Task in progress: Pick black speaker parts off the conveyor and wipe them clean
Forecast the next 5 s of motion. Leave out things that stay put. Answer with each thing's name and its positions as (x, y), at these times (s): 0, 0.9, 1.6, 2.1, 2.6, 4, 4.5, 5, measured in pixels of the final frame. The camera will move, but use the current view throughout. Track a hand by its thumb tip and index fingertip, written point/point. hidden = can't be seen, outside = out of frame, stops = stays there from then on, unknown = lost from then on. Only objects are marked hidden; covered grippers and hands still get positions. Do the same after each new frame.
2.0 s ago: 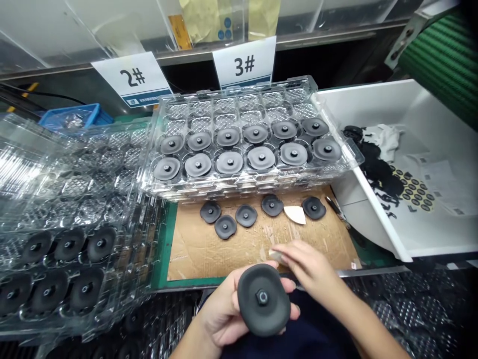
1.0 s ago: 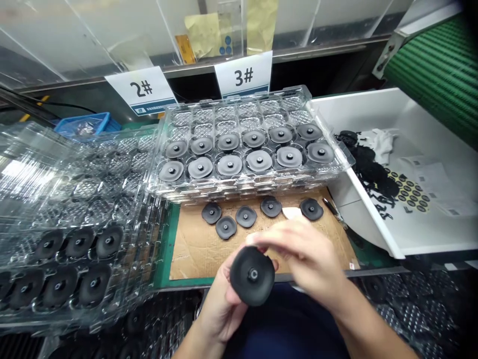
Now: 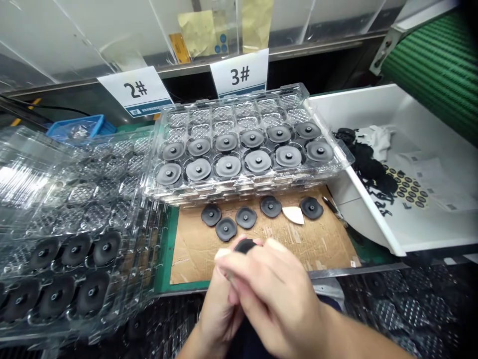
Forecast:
black speaker diaphragm: (246, 253) (244, 276) (245, 263) (244, 253) (248, 276) hidden (242, 282) (243, 269)
cream wedge sponge: (223, 258) (278, 285) (271, 241) (230, 269) (265, 293) (240, 295) (268, 250) (237, 285)
left hand: (243, 275)/(244, 242) (223, 286)/(245, 246) (226, 271)/(243, 241) (234, 268)/(235, 238) (240, 297)/(243, 246) unknown
right hand: (249, 280)/(229, 261) (275, 274)/(265, 268) (276, 250)/(272, 236) (252, 270)/(234, 258) (276, 294)/(254, 293) (261, 307)/(236, 316) (277, 250)/(262, 240) (248, 298)/(223, 298)

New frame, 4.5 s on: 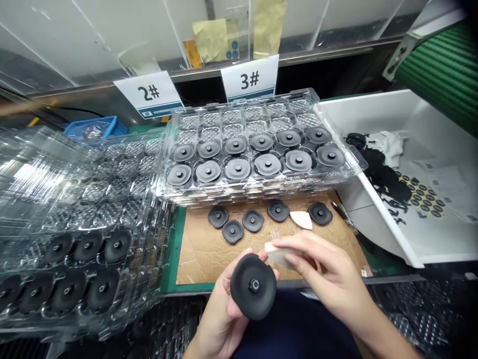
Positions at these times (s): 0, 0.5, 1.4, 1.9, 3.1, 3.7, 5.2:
black speaker diaphragm: (253, 286) (252, 273) (260, 282) (261, 290) (259, 301) (246, 281) outside
cream wedge sponge: (278, 254) (249, 287) (274, 268) (267, 247) hidden (288, 257) (289, 252)
left hand: (239, 307)/(251, 251) (253, 279)/(249, 248) (251, 296)/(255, 249) (246, 304)/(263, 263) (243, 301)/(255, 250) (234, 299)/(243, 250) outside
right hand: (287, 255)/(272, 245) (261, 303)/(236, 302) (283, 290)/(260, 279) (284, 255)/(259, 255) (271, 276)/(248, 277) (282, 275)/(269, 259) outside

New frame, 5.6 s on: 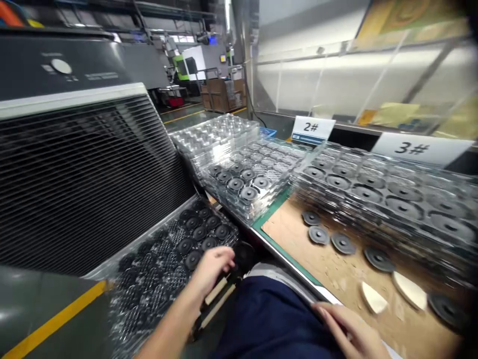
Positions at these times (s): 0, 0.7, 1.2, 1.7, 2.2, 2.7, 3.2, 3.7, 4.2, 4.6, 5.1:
black speaker diaphragm: (242, 256) (173, 229) hidden hidden hidden hidden hidden hidden hidden hidden hidden
cream wedge sponge: (373, 298) (373, 298) (373, 298) (373, 298) (373, 298) hidden hidden hidden (363, 287) (367, 245) (390, 244)
black speaker diaphragm: hidden hidden hidden hidden outside (373, 231) (388, 240) (400, 242) (372, 229) (373, 227) (396, 220)
left hand: (232, 253)/(233, 254) (178, 226)/(174, 222) (256, 250)/(264, 251) (301, 230)/(303, 228) (300, 229)/(300, 229) (352, 230)/(376, 235) (365, 234)/(393, 242) (375, 237)/(392, 256) (351, 232)/(353, 231) (359, 234)/(356, 230) (377, 228)/(374, 227)
right hand: (324, 314)/(315, 308) (322, 294)/(315, 298) (329, 291)/(320, 290) outside outside (361, 263)/(371, 227) (364, 264)/(380, 243) (374, 280)/(389, 251) (371, 279)/(363, 273) (374, 231)/(361, 225) (410, 241)/(392, 228)

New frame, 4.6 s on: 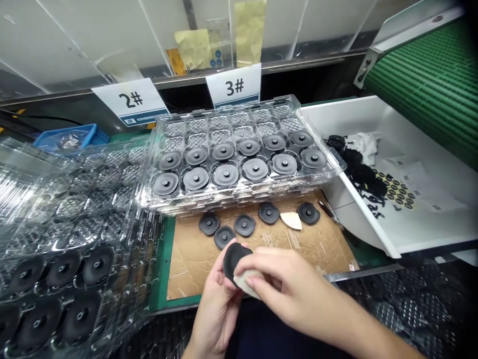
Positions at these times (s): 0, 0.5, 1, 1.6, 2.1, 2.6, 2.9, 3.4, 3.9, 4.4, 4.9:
cream wedge sponge: (249, 282) (263, 259) (232, 276) (267, 255) (268, 249) (210, 285) (258, 281) (243, 291) (229, 302) (287, 260) (245, 259)
black speaker diaphragm: (239, 264) (245, 279) (248, 319) (228, 291) (226, 270) (229, 272) (225, 284) (222, 277) (221, 272) (223, 269) (237, 265)
left hand: (237, 269)/(237, 242) (238, 290)/(242, 248) (252, 302)/(270, 291) (208, 288)/(242, 260) (217, 277)/(224, 246) (226, 291)/(230, 250) (219, 309)/(224, 250) (210, 296)/(217, 247) (213, 282)/(214, 243) (214, 280)/(220, 242) (226, 269)/(229, 239)
right hand: (242, 275)/(226, 282) (271, 272)/(252, 263) (249, 285)/(229, 289) (266, 267)/(257, 250) (267, 248)/(259, 241) (238, 303)/(215, 290) (270, 294)/(250, 278) (253, 300)/(235, 291) (245, 306)/(224, 297) (283, 263)/(273, 247) (260, 264)/(243, 260)

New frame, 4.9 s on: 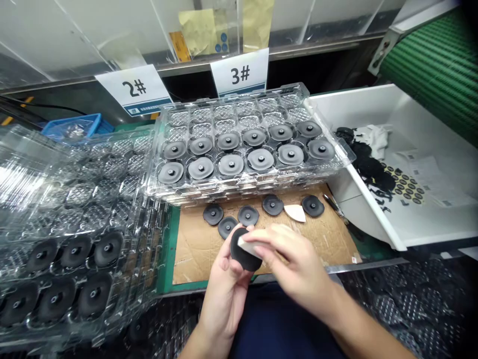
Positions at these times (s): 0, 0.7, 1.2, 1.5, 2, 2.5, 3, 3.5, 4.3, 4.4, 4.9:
cream wedge sponge: (252, 246) (236, 270) (266, 278) (275, 237) (273, 238) (252, 253) (246, 246) (247, 255) (248, 279) (259, 243) (270, 239)
black speaker diaphragm: (246, 249) (242, 252) (245, 268) (232, 258) (227, 246) (226, 255) (221, 254) (220, 253) (223, 254) (223, 249) (231, 249)
left hand: (234, 255)/(236, 227) (238, 260)/(240, 234) (232, 276)/(244, 240) (218, 264)/(231, 238) (215, 252)/(222, 230) (221, 273)/(216, 236) (221, 274)/(211, 236) (221, 272)/(212, 234) (220, 266)/(214, 233) (218, 261)/(213, 229) (224, 260)/(222, 230)
right hand: (268, 250)/(252, 246) (252, 275)/(230, 266) (275, 279)/(257, 274) (278, 230)/(270, 227) (274, 244)/(271, 234) (257, 274)/(243, 259) (250, 271)/(235, 256) (251, 272)/(237, 256) (254, 282)/(238, 265) (264, 255)/(253, 246) (269, 242)/(262, 229)

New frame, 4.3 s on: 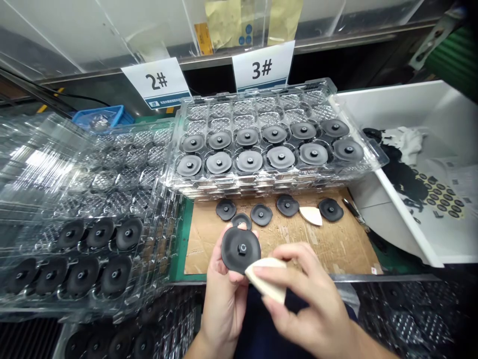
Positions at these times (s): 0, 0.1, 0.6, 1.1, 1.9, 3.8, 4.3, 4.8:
cream wedge sponge: (268, 278) (277, 242) (290, 239) (264, 281) (277, 236) (253, 246) (289, 252) (306, 295)
black speaker diaphragm: (241, 250) (241, 244) (248, 245) (260, 265) (273, 276) (253, 273) (252, 257) (276, 260)
left hand: (240, 262)/(231, 228) (237, 256)/(230, 224) (242, 256)/(238, 226) (258, 272)/(255, 236) (274, 281)/(277, 253) (246, 303)/(236, 244) (237, 278)/(237, 235) (279, 272)/(266, 236)
right hand: (273, 281)/(258, 263) (282, 255)/(271, 245) (290, 243)/(282, 228) (280, 278)/(259, 274) (290, 242)/(270, 239) (264, 258)/(246, 246) (292, 245)/(284, 242) (306, 295)/(284, 294)

